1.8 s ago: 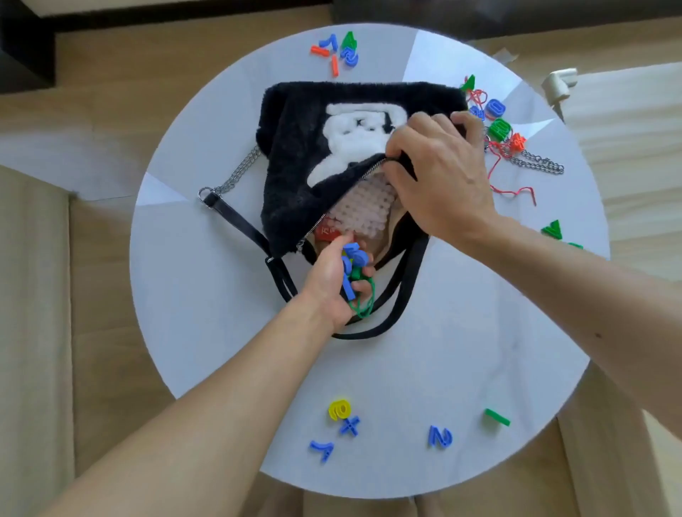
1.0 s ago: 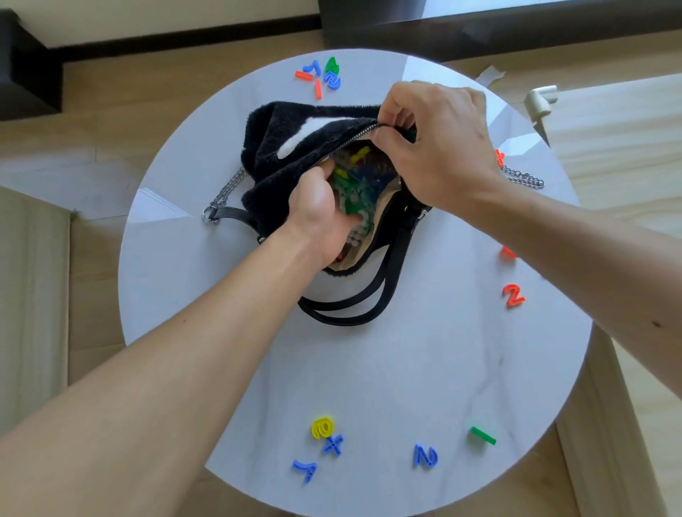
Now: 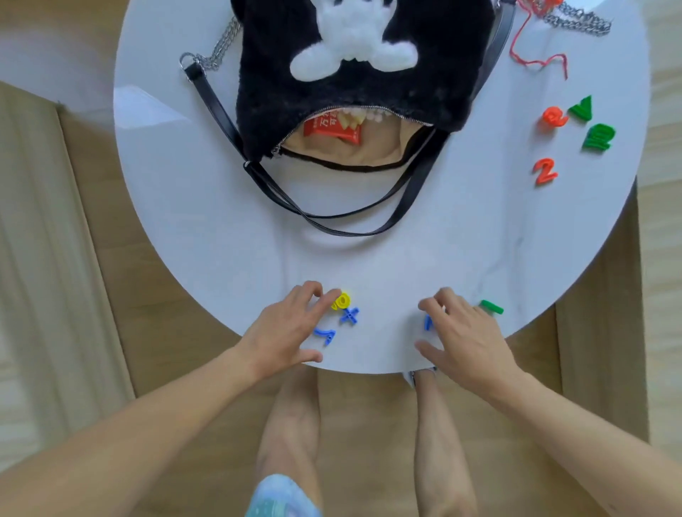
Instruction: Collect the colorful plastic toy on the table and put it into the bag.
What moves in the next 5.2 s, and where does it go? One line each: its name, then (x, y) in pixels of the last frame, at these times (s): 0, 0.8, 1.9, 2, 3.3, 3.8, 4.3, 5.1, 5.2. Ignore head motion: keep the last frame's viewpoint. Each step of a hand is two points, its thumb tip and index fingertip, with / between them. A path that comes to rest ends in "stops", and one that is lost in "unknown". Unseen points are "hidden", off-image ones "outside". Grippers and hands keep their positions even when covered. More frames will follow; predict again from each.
yellow plastic 6: (341, 301) (368, 302) (366, 272) (365, 266) (382, 277) (393, 270) (456, 224) (532, 198) (534, 189)
blue plastic X: (350, 316) (374, 301) (382, 298) (383, 298) (303, 257) (325, 272) hidden hidden hidden
blue plastic 7: (325, 336) hidden hidden hidden (302, 253) (327, 275) hidden hidden hidden
blue plastic 2: (428, 322) (483, 305) (488, 324) (487, 322) (305, 259) (325, 273) hidden hidden hidden
green plastic bar: (491, 307) hidden hidden hidden (316, 256) (340, 279) hidden hidden hidden
orange plastic 2: (545, 171) (545, 171) (545, 171) (545, 171) (545, 171) (545, 171) (542, 166) (539, 158) (539, 151)
green plastic triangular symbol: (582, 108) (582, 108) (582, 108) (582, 108) (582, 108) (582, 108) (582, 108) (560, 132) hidden
left hand: (318, 354)/(332, 290) (354, 315)/(359, 310) (373, 303)/(372, 300) (383, 299)/(380, 294) (312, 223)/(326, 244) (338, 246)/(354, 264) (464, 178)/(465, 210) (527, 163)/(541, 187) (529, 151)/(544, 177)
right hand: (419, 342)/(425, 317) (485, 312)/(483, 292) (505, 335)/(486, 322) (504, 334)/(485, 322) (360, 269)/(376, 251) (389, 270)/(390, 260) (508, 191)/(541, 141) (531, 156)/(536, 132) (531, 150)/(542, 126)

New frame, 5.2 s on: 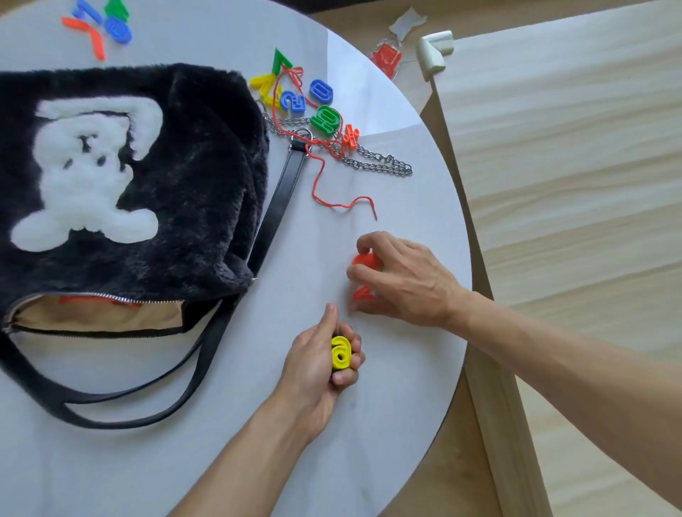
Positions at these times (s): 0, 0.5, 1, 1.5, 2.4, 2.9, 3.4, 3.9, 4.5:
black furry bag: (119, 194) (119, 194) (119, 194) (119, 194) (119, 194) (119, 194) (90, 183) (83, 179) (78, 178)
yellow plastic 6: (340, 353) (337, 340) (340, 309) (332, 282) (165, 336) (62, 369) hidden hidden hidden
orange plastic 2: (363, 291) (360, 276) (375, 228) (335, 304) (216, 390) (68, 417) (101, 291) hidden hidden
orange plastic 6: (365, 261) (367, 252) (376, 228) (338, 298) (246, 325) (92, 374) hidden hidden hidden
green plastic triangular symbol: hidden hidden hidden hidden (210, 351) (85, 393) hidden hidden hidden
green plastic 10: (417, 280) (417, 280) (417, 280) (417, 280) (222, 357) (89, 351) (114, 314) hidden hidden
left hand: (337, 303)/(348, 338) (333, 296)/(344, 325) (337, 271)/(354, 299) (331, 243)/(367, 259) (200, 289)/(257, 318) (64, 329)/(109, 335) (100, 266)/(111, 271) (34, 196)/(39, 225) (78, 237)/(71, 174)
right hand: (349, 295)/(359, 267) (357, 268)/(358, 260) (356, 211)/(362, 227) (343, 303)/(332, 251) (227, 355)/(197, 340) (79, 328)/(77, 264) (38, 183)/(32, 177) outside (5, 148)/outside

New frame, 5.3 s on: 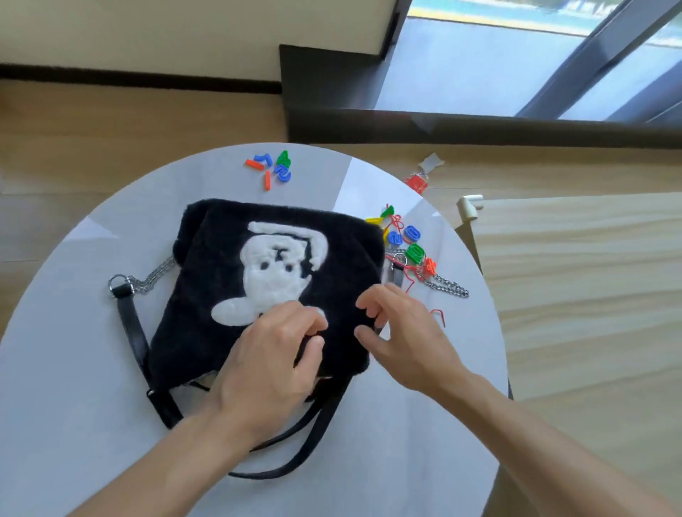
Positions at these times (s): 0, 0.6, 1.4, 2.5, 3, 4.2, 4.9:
bunch of colorful plastic numbers: (408, 243) (408, 243) (410, 228) (429, 258) (428, 290) (324, 274) (291, 258)
red string: (411, 279) (411, 279) (412, 280) hidden (442, 278) (359, 262) (327, 255)
yellow plastic V-shaped symbol: (375, 223) (375, 223) (375, 223) (375, 223) (449, 248) (329, 274) (302, 254)
left hand: (317, 334)/(325, 333) (399, 244)/(393, 196) (404, 224)/(402, 215) (429, 234)/(463, 245) (423, 264)/(444, 277) (307, 238)/(339, 252) (275, 228)/(301, 232)
right hand: (359, 327)/(358, 310) (417, 263)/(423, 229) (414, 237)/(410, 218) (433, 255)/(421, 237) (457, 250)/(450, 225) (261, 184)/(258, 126) (253, 176)/(263, 169)

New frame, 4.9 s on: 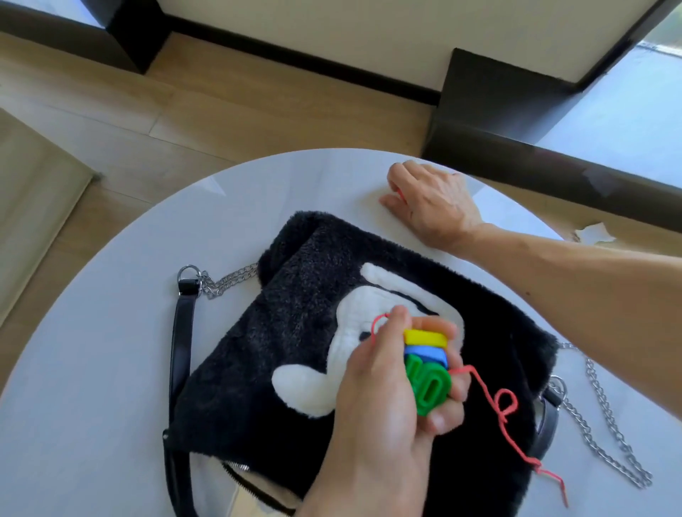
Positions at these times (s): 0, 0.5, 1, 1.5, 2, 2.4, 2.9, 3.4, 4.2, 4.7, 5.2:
black furry bag: (336, 357) (336, 357) (336, 357) (336, 357) (336, 357) (336, 357) (336, 357) (336, 357) (336, 357) (338, 367) (352, 371)
bunch of colorful plastic numbers: (426, 371) (394, 325) (385, 341) (374, 359) (363, 380) (360, 350) (345, 428) (75, 485) outside (365, 399) (378, 377)
red string: (501, 403) (492, 392) (539, 459) outside (473, 423) (465, 421) outside outside outside (364, 409) hidden
yellow plastic V-shaped symbol: (425, 339) (402, 300) (411, 318) (423, 342) (343, 334) (332, 312) (195, 478) hidden hidden hidden hidden
bunch of blue and orange plastic numbers: (401, 197) (442, 164) (440, 236) (437, 387) (355, 363) (346, 335) outside hidden outside (363, 455) (384, 452)
green plastic 4: (451, 192) (451, 192) (451, 192) (451, 192) (453, 200) (415, 210) (321, 516) hidden hidden hidden hidden
left hand: (411, 300)/(464, 340) (384, 276)/(426, 297) (459, 325)/(493, 306) (408, 333)/(494, 369) (344, 309)/(391, 318) (335, 287)/(380, 295) (357, 410)/(396, 508) unknown
right hand: (385, 194)/(400, 189) (422, 148)/(437, 183) (426, 322)/(399, 340) (414, 406)/(381, 347) (443, 204)/(444, 172) (404, 183)/(421, 174) outside/(332, 495) outside outside/(362, 487) (422, 467)/(417, 439) (464, 461)/(452, 440)

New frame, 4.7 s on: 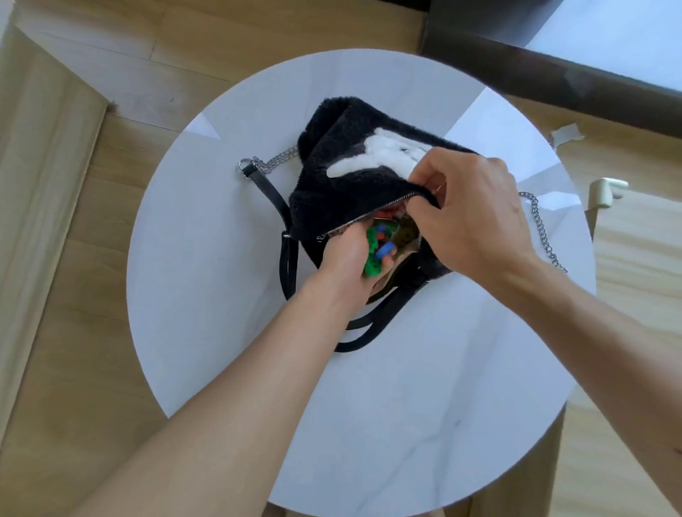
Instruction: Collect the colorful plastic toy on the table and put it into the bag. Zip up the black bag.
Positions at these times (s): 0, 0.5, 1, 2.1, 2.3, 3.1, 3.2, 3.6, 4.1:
black furry bag: (368, 187) (381, 187) (390, 199) (380, 209) (378, 211) (382, 208) stops
bunch of colorful plastic numbers: (378, 247) (387, 226) (363, 254) (363, 254) (363, 254) hidden hidden hidden hidden
bunch of blue and orange plastic numbers: (384, 245) (398, 227) hidden hidden hidden hidden hidden hidden hidden
left hand: (376, 219)/(388, 226) (381, 235)/(398, 211) (305, 270)/(332, 257) (267, 236)/(274, 231) (264, 254)/(284, 241) (258, 256)/(281, 240) (258, 256)/(281, 240) (252, 245)/(276, 230) (378, 304)/(392, 270)
right hand: (420, 197)/(417, 189) (440, 191)/(435, 185) (408, 244)/(417, 230) (274, 258)/(276, 286) (289, 268)/(284, 291) (317, 269)/(316, 299) (331, 275)/(330, 304) (389, 309)/(378, 324) (414, 305)/(444, 289)

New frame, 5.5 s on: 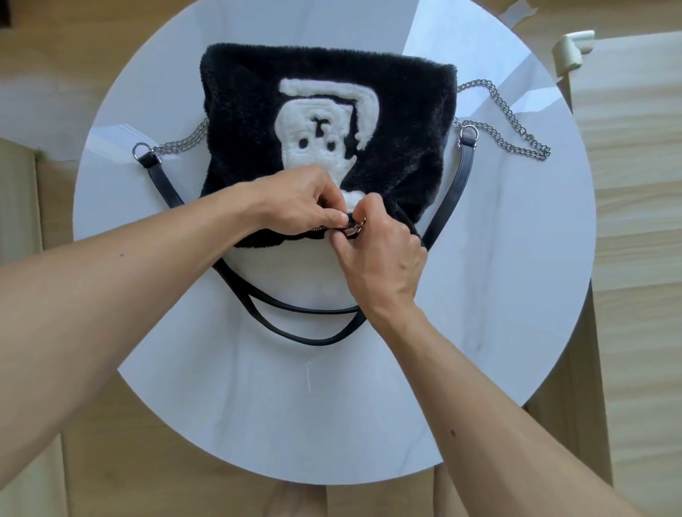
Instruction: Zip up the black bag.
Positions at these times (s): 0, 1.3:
left hand: (352, 216)/(344, 233) (342, 233)/(343, 224)
right hand: (331, 226)/(360, 218) (377, 278)/(377, 275)

